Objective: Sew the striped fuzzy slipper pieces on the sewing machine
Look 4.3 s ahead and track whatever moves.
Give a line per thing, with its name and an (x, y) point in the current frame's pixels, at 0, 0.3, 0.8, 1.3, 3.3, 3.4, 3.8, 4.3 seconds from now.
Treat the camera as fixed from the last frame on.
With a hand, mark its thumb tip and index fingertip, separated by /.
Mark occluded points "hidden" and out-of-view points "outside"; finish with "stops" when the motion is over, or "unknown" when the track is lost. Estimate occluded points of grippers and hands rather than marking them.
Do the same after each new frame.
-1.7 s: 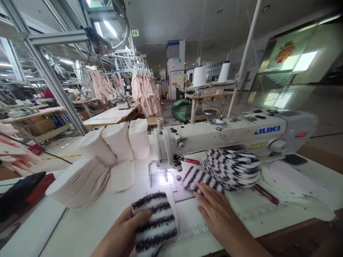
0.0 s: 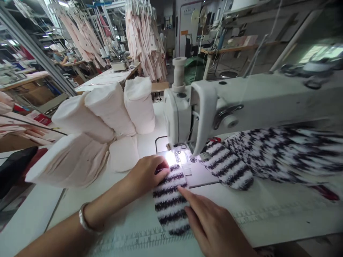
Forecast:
striped fuzzy slipper piece: (171, 199) (173, 198) (174, 198) (178, 200) (171, 179) (171, 176) (169, 159) (167, 158)
left hand: (169, 169)/(167, 172) (169, 167)/(166, 170) (173, 166)/(168, 169) (176, 184)/(185, 175) (171, 198)/(184, 195) (170, 193)/(182, 192) (166, 170)/(179, 168) (166, 166)/(172, 164)
right hand: (193, 207)/(179, 189) (194, 206)/(180, 186) (194, 206)/(183, 184) (201, 200)/(182, 179) unknown

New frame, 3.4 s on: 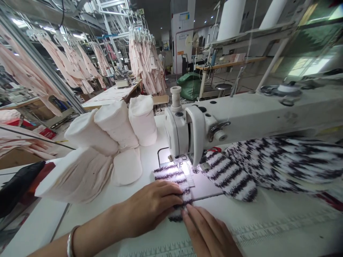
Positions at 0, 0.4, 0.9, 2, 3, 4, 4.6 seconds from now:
striped fuzzy slipper piece: (174, 188) (171, 171) (169, 170) (167, 182) (179, 183) (173, 180) (166, 167)
left hand: (173, 206)/(186, 205) (169, 182)/(181, 180) (169, 178)/(174, 175) (162, 179)/(174, 179) (178, 189)/(180, 180) (179, 207)/(186, 199) (175, 190)/(184, 179)
right hand: (199, 225)/(183, 212) (197, 203)/(180, 189) (199, 183)/(182, 177) (193, 203)/(175, 184) (203, 187)/(182, 181) (208, 215)/(185, 196) (201, 192)/(183, 179)

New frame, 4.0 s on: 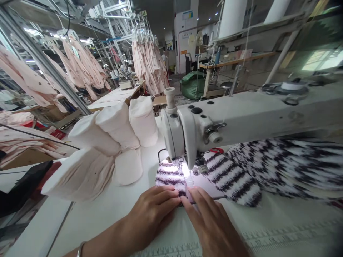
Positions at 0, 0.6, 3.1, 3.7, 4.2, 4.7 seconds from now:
striped fuzzy slipper piece: (171, 181) (167, 169) (165, 244) (154, 232) (116, 227) (80, 223)
left hand: (177, 209)/(185, 201) (174, 192)/(183, 180) unknown
right hand: (207, 218)/(184, 198) (201, 194)/(182, 180) (141, 220)/(151, 234) (138, 235)/(149, 246) unknown

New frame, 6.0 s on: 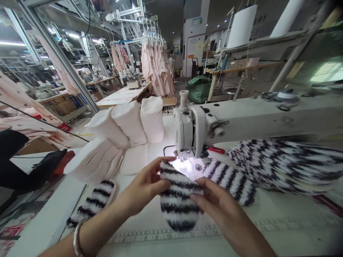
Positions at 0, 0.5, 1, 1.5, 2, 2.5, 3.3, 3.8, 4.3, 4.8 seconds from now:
striped fuzzy slipper piece: (180, 196) (178, 207) (176, 199) (177, 196) (183, 190) (182, 186) (178, 185) (180, 185) (178, 177) (176, 165)
left hand: (174, 181)/(176, 161) (170, 185)/(167, 180) (168, 176)/(166, 177) (166, 172)/(167, 166) (174, 189)/(185, 174) (175, 183)/(185, 171) (169, 192)/(171, 196) (181, 204)/(188, 203) (178, 197)/(185, 195) (174, 176)/(183, 176)
right hand: (194, 191)/(190, 185) (194, 207)/(186, 184) (193, 198)/(184, 184) (195, 196)/(186, 181) (202, 189)/(185, 176) (201, 187)/(185, 172) (203, 189)/(190, 189) (204, 227)/(188, 207) unknown

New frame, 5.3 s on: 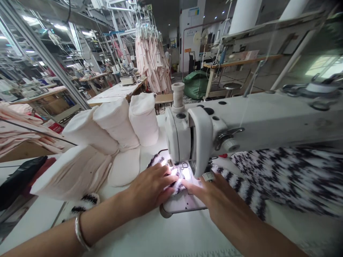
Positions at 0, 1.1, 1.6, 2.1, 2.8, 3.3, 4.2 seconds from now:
striped fuzzy slipper piece: (169, 173) (165, 188) (176, 192) (176, 194) (173, 185) (172, 181) (160, 155)
left hand: (171, 189)/(178, 182) (159, 183)/(173, 183) (169, 194)/(176, 182) (171, 200)/(179, 180) (174, 205)/(179, 207) (177, 210)/(186, 204) (165, 175)/(171, 176)
right hand: (206, 190)/(187, 185) (193, 206)/(176, 184) (200, 191)/(185, 187) (198, 213)/(181, 192) (220, 219)/(193, 200) (210, 220)/(187, 201) (212, 222)/(185, 199)

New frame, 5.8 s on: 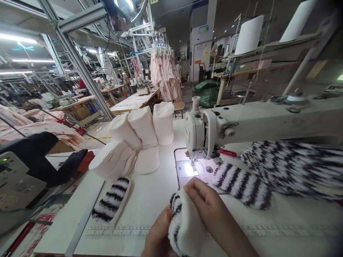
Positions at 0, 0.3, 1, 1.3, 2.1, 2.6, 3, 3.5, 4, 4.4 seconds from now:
striped fuzzy slipper piece: (183, 223) (189, 222) (154, 221) (152, 223) (129, 202) (120, 192) stops
striped fuzzy slipper piece: (242, 186) (242, 186) (242, 186) (242, 186) (242, 186) (234, 183) (241, 175) (196, 203) (189, 211) (190, 215)
white oval lining piece: (147, 160) (147, 160) (147, 160) (147, 160) (148, 159) (163, 157) (229, 225) (182, 210) hidden hidden
left hand: (176, 217)/(190, 217) (176, 215)/(188, 205) (149, 208)/(152, 199) (152, 209)/(154, 212) (141, 171)/(142, 170) (164, 163)/(163, 166) (237, 201)/(240, 208) (197, 184)/(194, 180) (190, 185)/(188, 176) (187, 183)/(187, 182)
right hand: (183, 184)/(187, 199) (177, 188)/(183, 200) (166, 203)/(165, 198) (157, 200)/(159, 209) unknown

